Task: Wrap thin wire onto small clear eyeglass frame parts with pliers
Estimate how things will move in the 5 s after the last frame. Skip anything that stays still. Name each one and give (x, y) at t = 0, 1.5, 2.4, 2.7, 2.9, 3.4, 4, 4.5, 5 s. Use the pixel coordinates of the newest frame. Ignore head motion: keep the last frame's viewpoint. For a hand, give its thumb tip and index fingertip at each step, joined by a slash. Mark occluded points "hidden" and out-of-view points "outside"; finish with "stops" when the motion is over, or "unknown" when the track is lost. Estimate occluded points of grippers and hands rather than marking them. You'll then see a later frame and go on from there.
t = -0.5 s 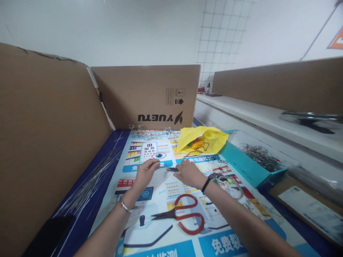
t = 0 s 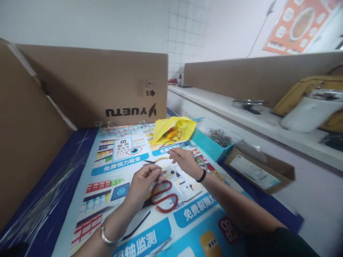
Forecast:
thin silver wire: (164, 168) (201, 180) (206, 161) (206, 161) (206, 163) (207, 162) (208, 162) stops
left hand: (160, 170)/(160, 170) (199, 175)/(198, 181) (201, 164)/(202, 170) (197, 167)/(200, 169) (198, 169)/(201, 172) (197, 166)/(198, 169) (197, 166)/(197, 168) (197, 166)/(198, 169) (203, 165)/(202, 170)
right hand: (171, 152)/(168, 156) (212, 183)/(201, 182) (211, 164)/(209, 168) (211, 162)/(208, 165) (210, 164)/(207, 168) (210, 164)/(209, 169) (210, 164)/(209, 169) (211, 162)/(210, 168) (212, 160)/(211, 166)

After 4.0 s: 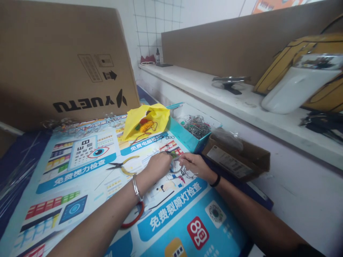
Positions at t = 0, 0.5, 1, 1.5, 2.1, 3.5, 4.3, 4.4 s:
thin silver wire: (180, 158) (180, 157) (181, 156) (181, 155) (174, 161) (104, 207) stops
tiny clear beads: hidden hidden hidden hidden hidden (79, 221) (85, 224) (85, 224)
left hand: (168, 163)/(169, 164) (168, 163)/(171, 165) (174, 162)/(174, 166) (171, 163)/(173, 166) (102, 190)/(98, 191) (78, 197)/(91, 187) (78, 198)/(98, 185) (78, 198)/(98, 185)
right hand: (180, 161)/(181, 165) (182, 158)/(182, 163) (183, 156)/(183, 162) (182, 155)/(183, 161) (176, 162)/(178, 166) (99, 209)/(97, 212) (100, 206)/(101, 208) (100, 206)/(100, 208)

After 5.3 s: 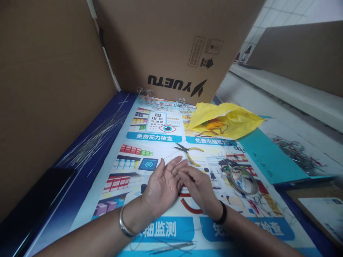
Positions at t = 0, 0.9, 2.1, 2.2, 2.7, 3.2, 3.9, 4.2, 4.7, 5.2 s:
thin silver wire: (185, 178) (183, 175) (179, 181) (179, 180) (179, 179) (183, 176) (179, 181) stops
left hand: (165, 160)/(180, 157) (161, 155)/(175, 154) stops
right hand: (182, 173)/(177, 175) (184, 172)/(180, 182) (179, 183)/(176, 187) (179, 183)/(176, 187) (181, 177)/(180, 184) (183, 175)/(181, 184) (180, 183)/(176, 186) stops

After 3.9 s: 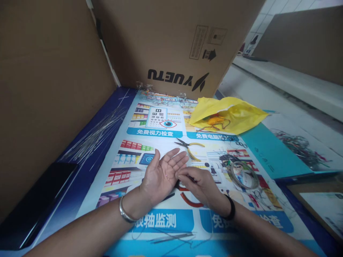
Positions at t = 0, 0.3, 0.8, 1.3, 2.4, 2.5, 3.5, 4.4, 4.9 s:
thin silver wire: (180, 175) (180, 175) (180, 175) (180, 175) (183, 173) (179, 174) (178, 175) (198, 175) (212, 218)
left hand: (159, 150)/(178, 149) (160, 150)/(179, 150) (160, 150)/(179, 150) (160, 150)/(178, 150) (161, 151)/(179, 151) (162, 151)/(179, 151) (161, 151)/(181, 153) (178, 154)/(184, 157) (250, 171)/(253, 176)
right hand: (180, 177)/(176, 180) (180, 178)/(177, 182) (180, 178)/(177, 181) (180, 177)/(177, 181) (184, 172)/(182, 181) (180, 176)/(180, 182) (178, 177)/(175, 180) (202, 174)/(200, 181) (217, 220)/(209, 218)

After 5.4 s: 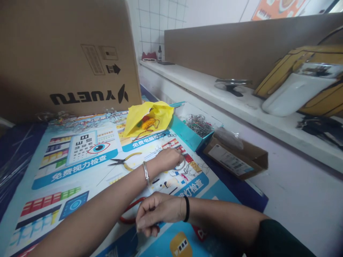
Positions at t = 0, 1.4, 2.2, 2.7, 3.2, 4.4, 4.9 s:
thin silver wire: (137, 228) (139, 227) (139, 226) (110, 219) (83, 201) (99, 195) (99, 195)
left hand: (178, 162)/(178, 165) (180, 157)/(180, 161) (156, 154)/(155, 156) (94, 200)/(94, 197) (94, 201)/(95, 192) (59, 202)/(90, 186) (61, 203)/(92, 186)
right hand: (140, 227)/(137, 230) (143, 225)/(139, 229) (142, 224)/(140, 227) (110, 220)/(113, 223) (79, 203)/(88, 207) (99, 197)/(98, 198) (99, 198)/(97, 200)

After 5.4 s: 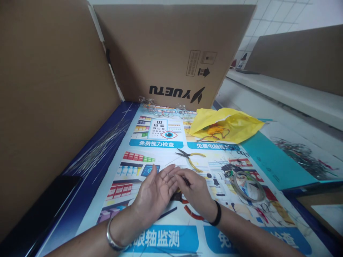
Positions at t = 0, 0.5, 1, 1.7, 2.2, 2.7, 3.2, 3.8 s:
left hand: (158, 165)/(174, 165) (158, 166)/(175, 165) (157, 165)/(173, 163) (153, 162)/(169, 160) (153, 163)/(171, 161) stops
right hand: (178, 177)/(174, 178) (178, 177)/(174, 177) (179, 173)/(174, 176) (179, 173)/(182, 181) (176, 180)/(174, 185) stops

